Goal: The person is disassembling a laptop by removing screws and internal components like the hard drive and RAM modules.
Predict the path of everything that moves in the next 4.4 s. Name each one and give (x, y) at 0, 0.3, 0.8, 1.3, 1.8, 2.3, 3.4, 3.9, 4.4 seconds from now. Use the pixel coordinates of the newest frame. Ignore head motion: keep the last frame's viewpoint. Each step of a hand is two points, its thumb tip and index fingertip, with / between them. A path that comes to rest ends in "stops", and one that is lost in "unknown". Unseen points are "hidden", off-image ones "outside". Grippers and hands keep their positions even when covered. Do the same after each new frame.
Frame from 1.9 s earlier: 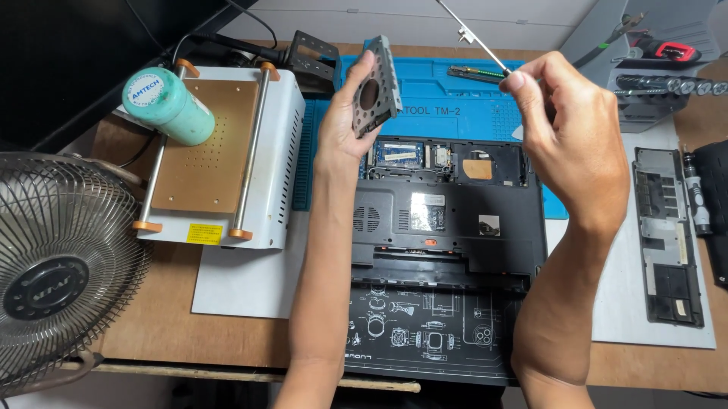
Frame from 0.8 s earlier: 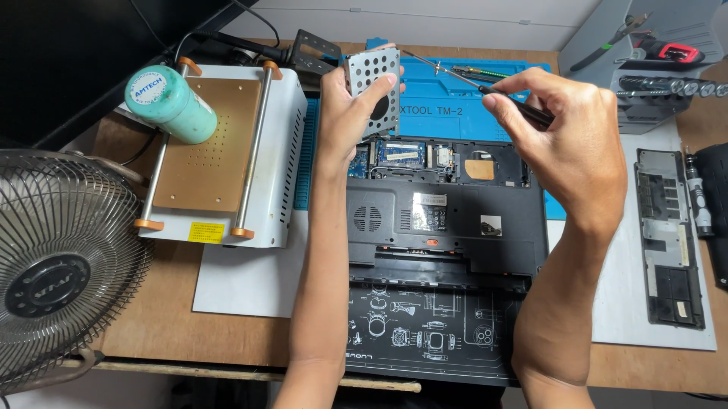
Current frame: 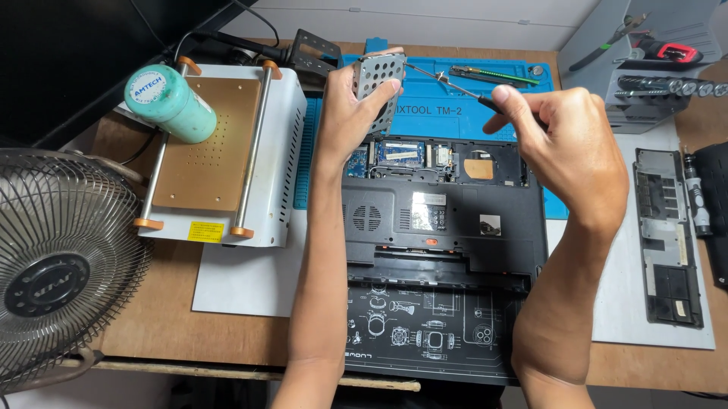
screwdriver with black handle: (480, 99) (475, 99) (476, 103) (475, 102) (476, 106) (476, 108) (478, 114) (490, 99) (488, 108)
perforated metal hard drive caddy: (380, 91) (377, 91) (381, 94) (383, 94) (384, 96) (386, 97) (386, 99) (379, 105) (384, 110)
left hand: (397, 83)/(400, 52) (391, 86)/(400, 59) (395, 87)/(401, 78) (397, 86)/(392, 92) (398, 87)/(391, 96) (400, 88)/(384, 102) (399, 92)/(401, 76) (395, 87)/(386, 32) (403, 86)/(405, 85)
right hand: (498, 88)/(486, 136) (480, 106)/(503, 129) (477, 113)/(502, 122) (489, 97)/(494, 145) (491, 99)/(491, 142) (480, 104)/(496, 132) (479, 126)/(497, 128) (498, 112)/(510, 104) (494, 120)/(504, 114)

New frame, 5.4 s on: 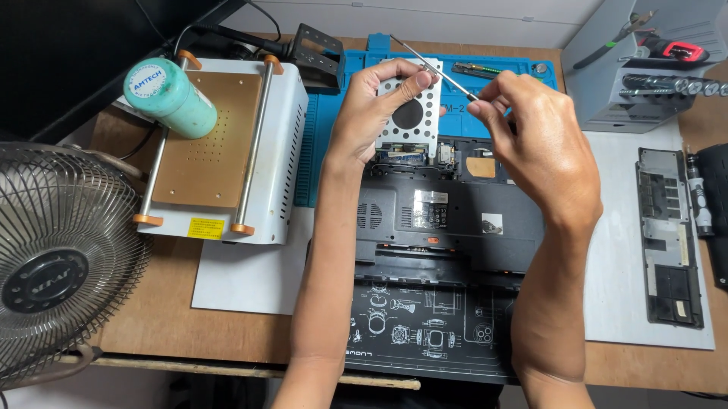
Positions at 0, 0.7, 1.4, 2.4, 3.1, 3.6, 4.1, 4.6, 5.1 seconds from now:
screwdriver with black handle: (469, 94) (489, 128) (445, 206) (454, 208) stops
perforated metal hard drive caddy: (408, 107) (372, 91) (410, 84) (475, 96) (466, 93) (472, 82) (493, 59) (457, 102) hidden
hard drive with green circuit board: hidden hidden hidden hidden hidden (447, 110) (427, 81) (416, 90) (436, 109)
left hand: (432, 78)/(436, 84) (363, 66)/(352, 36) (395, 61)/(418, 49) (440, 55)/(484, 61) (411, 60)/(458, 48) (430, 63)/(469, 62) (429, 77)/(390, 72) (421, 70)/(418, 55) (429, 87)/(415, 54)
right hand: (474, 105)/(484, 115) (502, 138)/(499, 136) (454, 213)/(449, 198) (457, 122)/(494, 74) (448, 123)/(474, 90) (456, 108)/(485, 72) (530, 59)/(513, 60) (466, 80)/(450, 85) (441, 96)/(430, 107)

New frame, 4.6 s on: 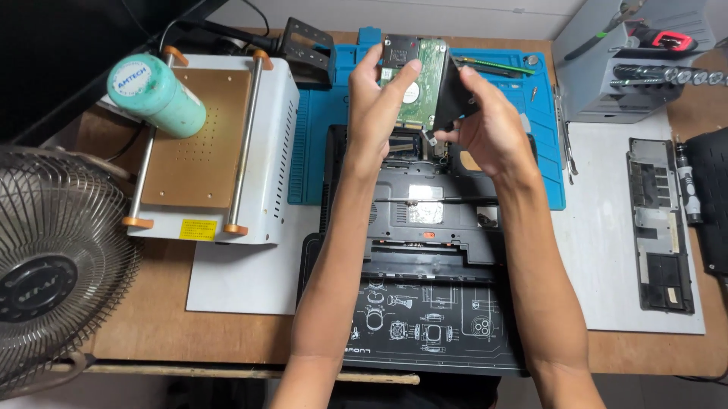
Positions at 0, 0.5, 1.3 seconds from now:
hard drive with green circuit board: (412, 82) (432, 101) (286, 160)
left hand: (416, 62)/(413, 46) (424, 79)/(409, 45) (256, 130)/(238, 103)
right hand: (462, 71)/(445, 76) (437, 87)/(426, 99) (288, 148)/(304, 105)

